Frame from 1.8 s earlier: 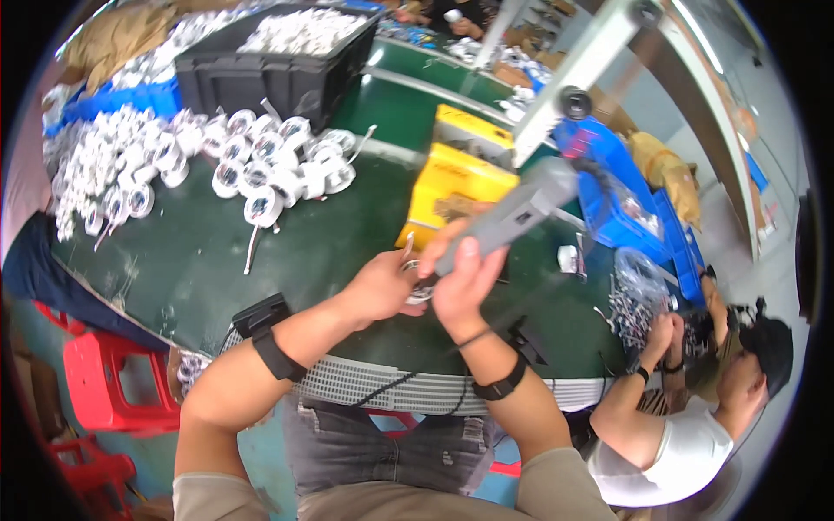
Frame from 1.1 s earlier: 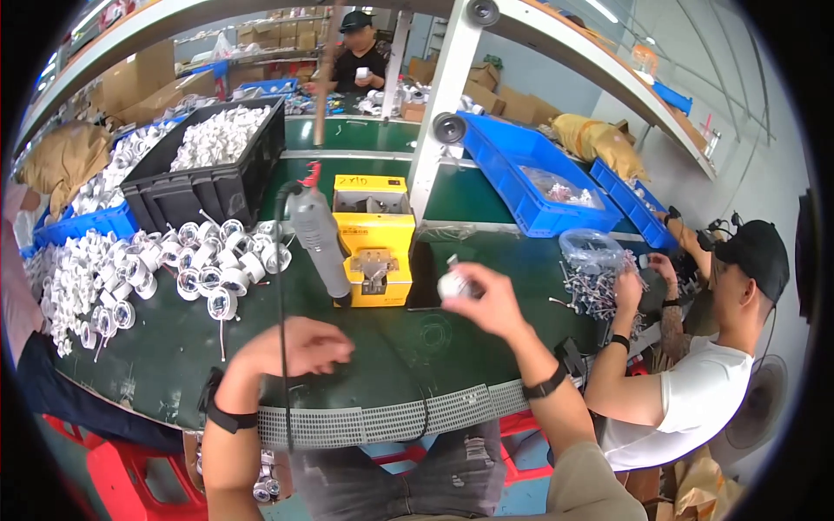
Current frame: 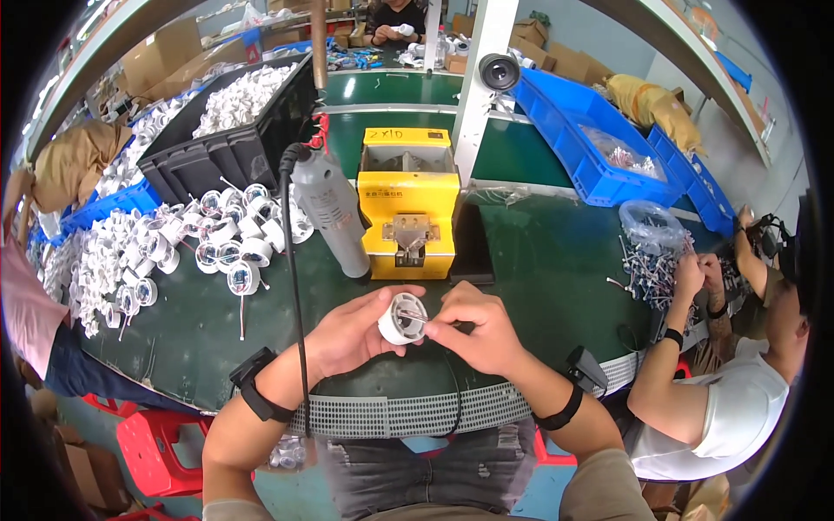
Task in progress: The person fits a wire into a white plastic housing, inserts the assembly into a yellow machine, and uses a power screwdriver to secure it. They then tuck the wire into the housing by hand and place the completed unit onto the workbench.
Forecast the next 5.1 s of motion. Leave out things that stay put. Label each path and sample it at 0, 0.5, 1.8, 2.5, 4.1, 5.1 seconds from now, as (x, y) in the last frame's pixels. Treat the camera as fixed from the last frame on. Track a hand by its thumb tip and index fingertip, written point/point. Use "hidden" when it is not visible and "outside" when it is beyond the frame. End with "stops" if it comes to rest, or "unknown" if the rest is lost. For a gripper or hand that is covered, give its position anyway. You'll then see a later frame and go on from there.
gray power screwdriver: (331, 212) (331, 212) (331, 212) (451, 167) (415, 228) (485, 158)
white plastic housing with wire: (403, 319) (410, 311) (419, 321) (402, 317) (399, 310) (396, 284)
left hand: (383, 287)/(421, 293) (389, 288)/(417, 279) (428, 330)/(423, 285) (409, 309)/(412, 298) (401, 299)/(414, 293) (390, 308)/(406, 280)
right hand: (432, 326)/(437, 325) (446, 312)/(450, 302) (434, 323)/(428, 298) (440, 182)/(474, 142) (416, 244)/(436, 206) (510, 145)/(519, 108)

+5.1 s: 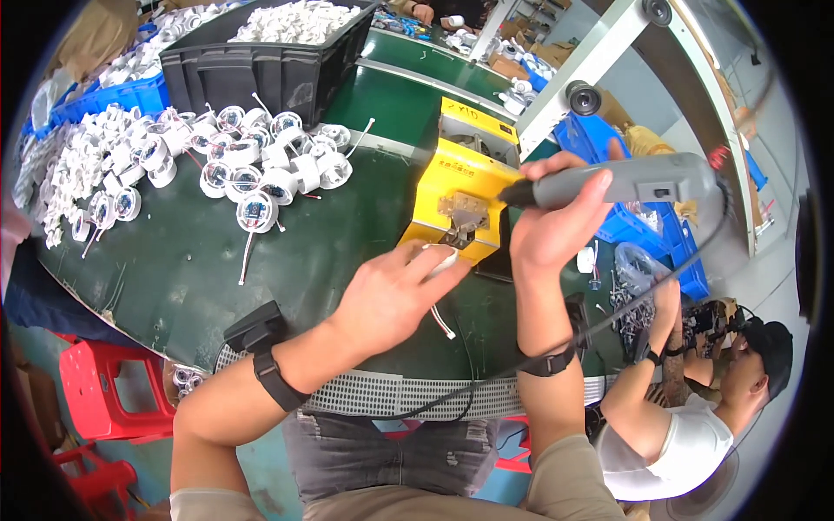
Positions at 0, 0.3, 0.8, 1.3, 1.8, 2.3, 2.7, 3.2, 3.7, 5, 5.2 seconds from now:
gray power screwdriver: (615, 182) (583, 159) (572, 149) (571, 196) (539, 218) (532, 237) (603, 217) (515, 179) (512, 181) (521, 184) (514, 184)
white plastic housing with wire: (439, 259) (427, 270) (419, 283) (418, 280) (420, 282) (416, 283) (399, 246) (232, 169) (236, 214) stops
left hand: (421, 283)/(447, 258) (427, 273)/(442, 250) (424, 273)/(429, 267) (423, 272)/(428, 267) (424, 269)/(430, 270) (423, 270)/(430, 269) (400, 292)/(426, 276) (267, 173)/(246, 150) (351, 296)/(360, 271) (357, 287)/(356, 283) (353, 272)/(352, 265)
right hand: (612, 174)/(613, 143) (556, 158)/(552, 137) (543, 152)/(536, 133) (551, 192)/(541, 169) (516, 220)/(504, 189) (494, 251)/(485, 207) (544, 221)/(552, 201) (470, 210)/(496, 183) (469, 207)/(489, 184) (466, 210)/(490, 185) (459, 208)/(490, 181)

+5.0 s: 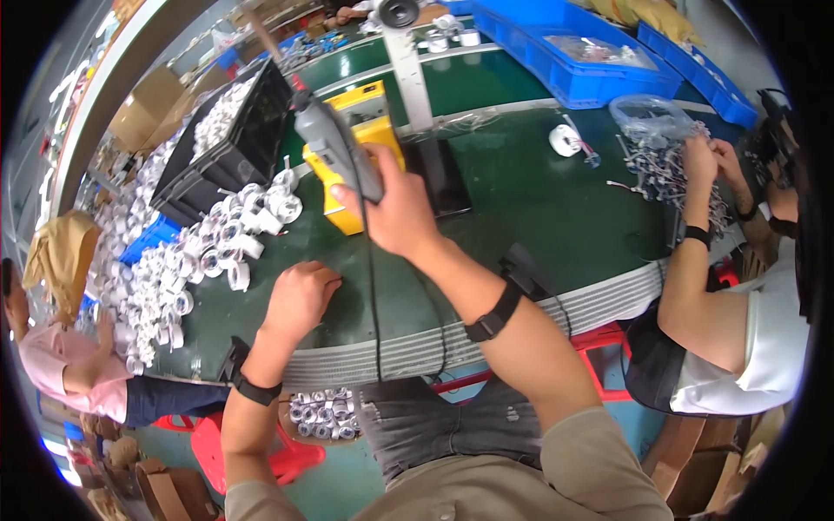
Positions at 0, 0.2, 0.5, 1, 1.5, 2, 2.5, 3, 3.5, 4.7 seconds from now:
gray power screwdriver: (338, 147) (330, 153) (276, 182) (276, 182) (276, 182) (276, 182) (276, 182) (276, 182) (276, 182) (345, 116)
white plastic housing with wire: (564, 139) (564, 139) (522, 148) (385, 186) (366, 262) (354, 264) (363, 269) (371, 252) (360, 270) (381, 267)
left hand: (334, 285)/(333, 283) (322, 276)/(319, 271) (306, 131)/(306, 129) (298, 235)/(307, 241) (360, 273)/(381, 239) (337, 245)/(372, 238) (346, 249)/(379, 230) (371, 242)/(386, 219) (346, 273)/(369, 224) (386, 263)/(397, 247)
right hand: (335, 190)/(361, 152) (327, 193)/(353, 151) (523, 107)/(565, 89) (373, 229)/(379, 157) (388, 244)/(382, 228) (385, 266)/(394, 272) (388, 261)/(403, 266) (432, 221)/(430, 216) (388, 274)/(385, 253) (361, 128)/(388, 86)

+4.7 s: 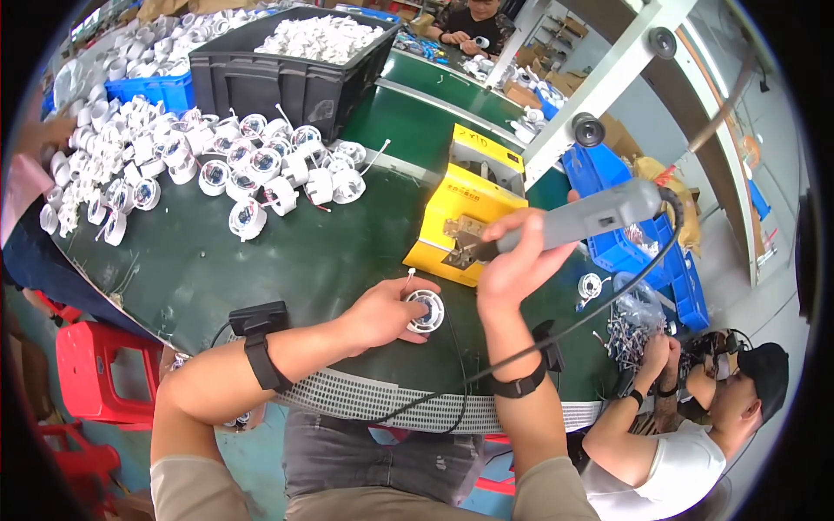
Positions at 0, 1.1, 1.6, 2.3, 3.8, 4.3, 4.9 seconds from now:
gray power screwdriver: (580, 219) (567, 220) (537, 253) (521, 259) (468, 206) stops
white plastic housing with wire: (589, 285) (589, 285) (589, 285) (589, 285) (421, 314) (424, 311) (426, 300)
left hand: (428, 309)/(435, 297) (424, 299)/(431, 290) (423, 300)/(433, 291) (409, 297)/(415, 279) (429, 296)/(446, 287) (427, 290)/(445, 280) (420, 291)/(440, 274)
right hand: (538, 210)/(566, 192) (526, 214)/(543, 198) (488, 254)/(509, 226) (488, 295)/(478, 233) (467, 318)/(470, 312) (456, 320)/(457, 335) (476, 312)/(486, 301)

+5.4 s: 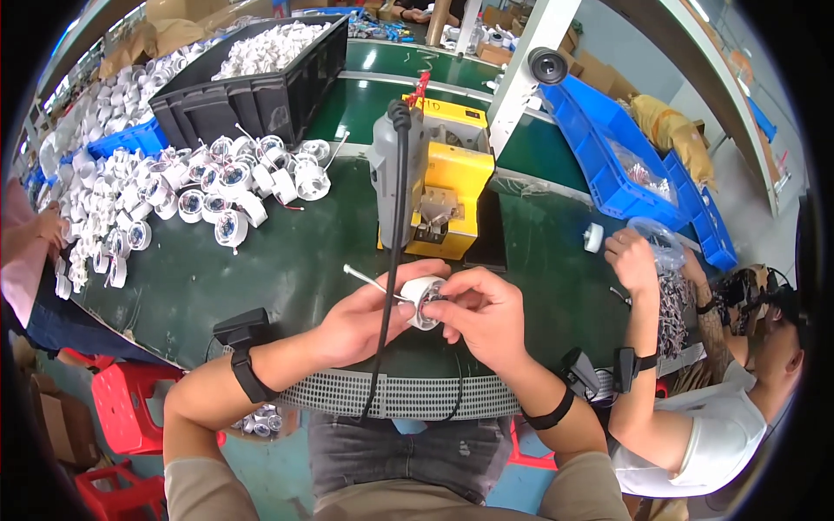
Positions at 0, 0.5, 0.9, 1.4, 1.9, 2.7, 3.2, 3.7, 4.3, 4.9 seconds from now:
gray power screwdriver: (397, 176) (397, 176) (412, 172) (519, 144) (509, 158) (451, 205) (447, 211) (442, 212) (441, 204) (413, 180)
white plastic housing with wire: (424, 302) (427, 299) (398, 301) (401, 291) (402, 290) (404, 290) (407, 289) (408, 290) (295, 228) (271, 228)
white plastic housing with wire: (593, 237) (593, 237) (593, 237) (593, 237) (593, 237) (593, 237) (593, 237) (593, 237) (593, 237) (508, 241)
left hand: (412, 307)/(438, 260) (424, 309)/(434, 255) (406, 296)/(410, 282) (407, 286)/(415, 273) (406, 284)/(416, 273) (405, 283)/(418, 275) (407, 284)/(418, 274) (408, 283)/(416, 274) (292, 223)/(281, 184) (409, 303)/(428, 293)
right hand: (428, 312)/(439, 304) (423, 302)/(437, 277) (403, 221)/(431, 170) (485, 141)/(520, 118) (481, 157)/(507, 134) (430, 217)/(460, 177) (432, 218)/(462, 177) (430, 218)/(459, 179) (486, 203)/(490, 169) (496, 249)/(521, 230)

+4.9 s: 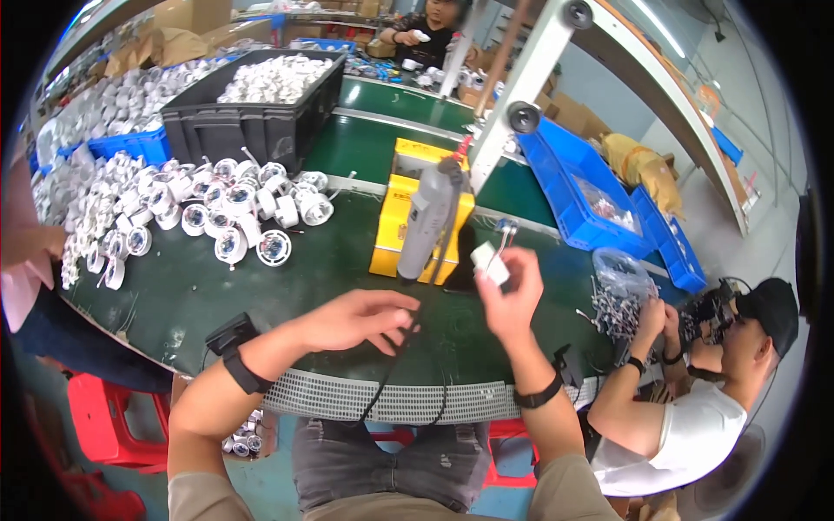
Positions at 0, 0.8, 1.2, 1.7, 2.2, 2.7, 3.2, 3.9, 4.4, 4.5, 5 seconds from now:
gray power screwdriver: (430, 221) (430, 221) (430, 221) (430, 221) (430, 221) (430, 221) (430, 221) (430, 221) (524, 191) (524, 185) (514, 178)
white plastic housing with wire: (490, 264) (408, 323) (399, 314) (401, 311) (401, 304) (404, 296) (410, 310) (400, 315) (393, 310) stops
left hand: (403, 317)/(418, 310) (406, 296)/(421, 301) (396, 283)/(420, 295) (390, 280)/(417, 289) (388, 275)/(414, 280) (391, 281)/(411, 265) (400, 297)/(423, 273) (408, 309)/(419, 290) (399, 301)/(407, 294) stops
right hand: (478, 274)/(500, 257) (434, 319)/(433, 300) (441, 304)/(437, 315) (418, 319)/(428, 323) (443, 306)/(445, 296) (427, 313)/(422, 295) (419, 319)/(421, 303) (421, 297)/(425, 274) (469, 193)/(496, 166) (477, 182)/(499, 161) (465, 180)/(481, 166)

